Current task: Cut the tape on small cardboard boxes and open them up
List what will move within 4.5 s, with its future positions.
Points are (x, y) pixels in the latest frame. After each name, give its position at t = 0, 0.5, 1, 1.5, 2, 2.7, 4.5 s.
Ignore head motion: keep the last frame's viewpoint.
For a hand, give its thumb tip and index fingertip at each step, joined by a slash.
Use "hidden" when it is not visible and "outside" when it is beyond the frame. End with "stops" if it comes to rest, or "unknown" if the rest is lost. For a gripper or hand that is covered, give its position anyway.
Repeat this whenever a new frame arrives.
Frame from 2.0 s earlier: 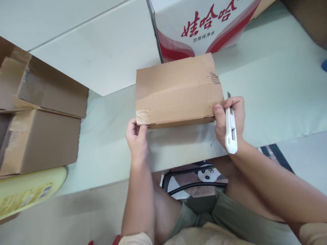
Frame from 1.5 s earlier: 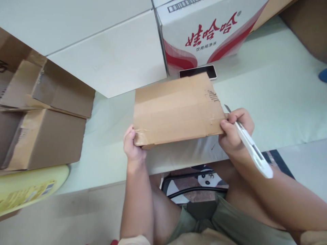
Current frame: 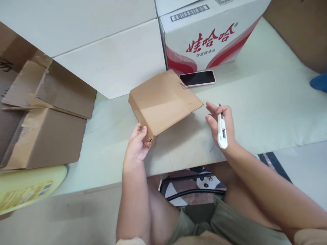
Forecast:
white utility knife: (222, 129) (226, 136) (227, 146) (194, 156) (197, 165) (216, 141) hidden
small brown cardboard box: (163, 105) (180, 106) (243, 52) (161, 101) (161, 109) (158, 112) (157, 103)
left hand: (150, 125)/(146, 125) (154, 126)/(152, 121) (145, 126)/(145, 117) (161, 141)/(153, 119) (148, 143)/(124, 118) (128, 138)/(117, 120) (142, 122)/(137, 115)
right hand: (204, 116)/(214, 116) (205, 117)/(216, 119) (220, 119)/(225, 128) (188, 140)/(187, 146) (186, 145)/(187, 148) (200, 129)/(210, 126) unknown

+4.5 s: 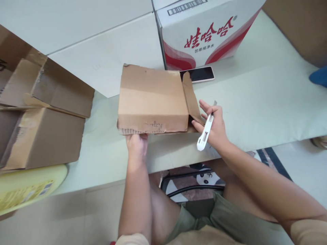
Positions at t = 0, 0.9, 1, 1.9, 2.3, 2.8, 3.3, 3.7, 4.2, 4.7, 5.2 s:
white utility knife: hidden (224, 121) (233, 121) (269, 79) (287, 58) (99, 115) (43, 159) (113, 135) (221, 159) (219, 132) (237, 169)
small brown cardboard box: (156, 101) (152, 96) (154, 97) (221, 49) (256, 24) stops
small brown cardboard box: (41, 138) (41, 138) (41, 138) (41, 138) (41, 138) (41, 138) (38, 147) (97, 128) (161, 114) (170, 109) (172, 135)
left hand: (140, 120)/(136, 113) (126, 123)/(130, 121) (128, 124)/(131, 120) (156, 125)/(160, 124) (154, 126)/(157, 124) (127, 141)/(131, 139) (106, 148)/(110, 149) outside (107, 117)/(109, 109) (159, 126)/(151, 112) (110, 137)/(128, 120)

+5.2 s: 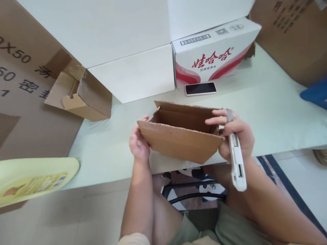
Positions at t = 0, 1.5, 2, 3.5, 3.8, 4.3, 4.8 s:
white utility knife: (236, 157) (245, 150) (229, 167) (225, 157) (215, 160) (218, 155) (219, 137)
small brown cardboard box: (181, 133) (183, 126) (184, 124) (184, 124) (181, 117) (169, 116) (179, 113)
left hand: (131, 132)/(143, 120) (160, 127)/(160, 121) (171, 135)/(177, 123) (191, 155)/(180, 121) (185, 142)/(177, 135) (144, 129)/(141, 121) (171, 146)/(166, 124)
right hand: (219, 128)/(224, 137) (215, 134)/(208, 127) (198, 147)/(201, 148) (194, 148)/(197, 140) (189, 146)/(190, 143) (194, 145)/(199, 139) (199, 130)/(209, 123)

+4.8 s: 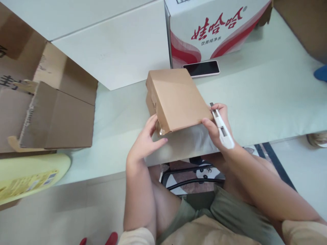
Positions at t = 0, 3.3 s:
white utility knife: (221, 127) (244, 107)
small brown cardboard box: (176, 101) (163, 106)
left hand: (167, 138)/(162, 114) (124, 111)/(134, 107)
right hand: (199, 120)/(211, 111) (224, 96)/(211, 105)

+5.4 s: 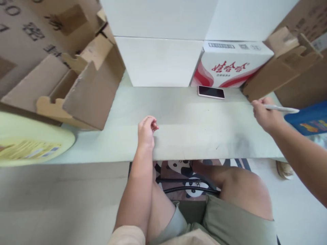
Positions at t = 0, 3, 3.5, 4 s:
white utility knife: (278, 108) (223, 139) (231, 139) (250, 132)
small brown cardboard box: (77, 92) (162, 129) (177, 121) (184, 123)
right hand: (249, 103)/(258, 106) (218, 137)/(209, 138) (229, 136)/(212, 127) (257, 124)/(235, 133)

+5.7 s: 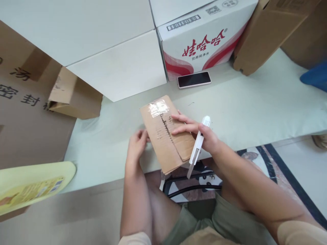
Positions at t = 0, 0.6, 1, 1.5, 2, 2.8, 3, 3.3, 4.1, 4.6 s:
white utility knife: (198, 145) (222, 123) (191, 122) (189, 128) (185, 134) (188, 143) (194, 142) (196, 142) (190, 140) (189, 139)
small brown cardboard box: (168, 134) (171, 142) (175, 142) (173, 145) stops
right hand: (198, 122)/(173, 136) (234, 107)/(201, 124) (169, 120)/(173, 118) (172, 128)/(169, 124) (169, 132)/(168, 126) (173, 139)/(174, 137) (177, 140)/(178, 139) (178, 138)/(180, 138) (174, 136)/(175, 134) (174, 135)/(174, 132)

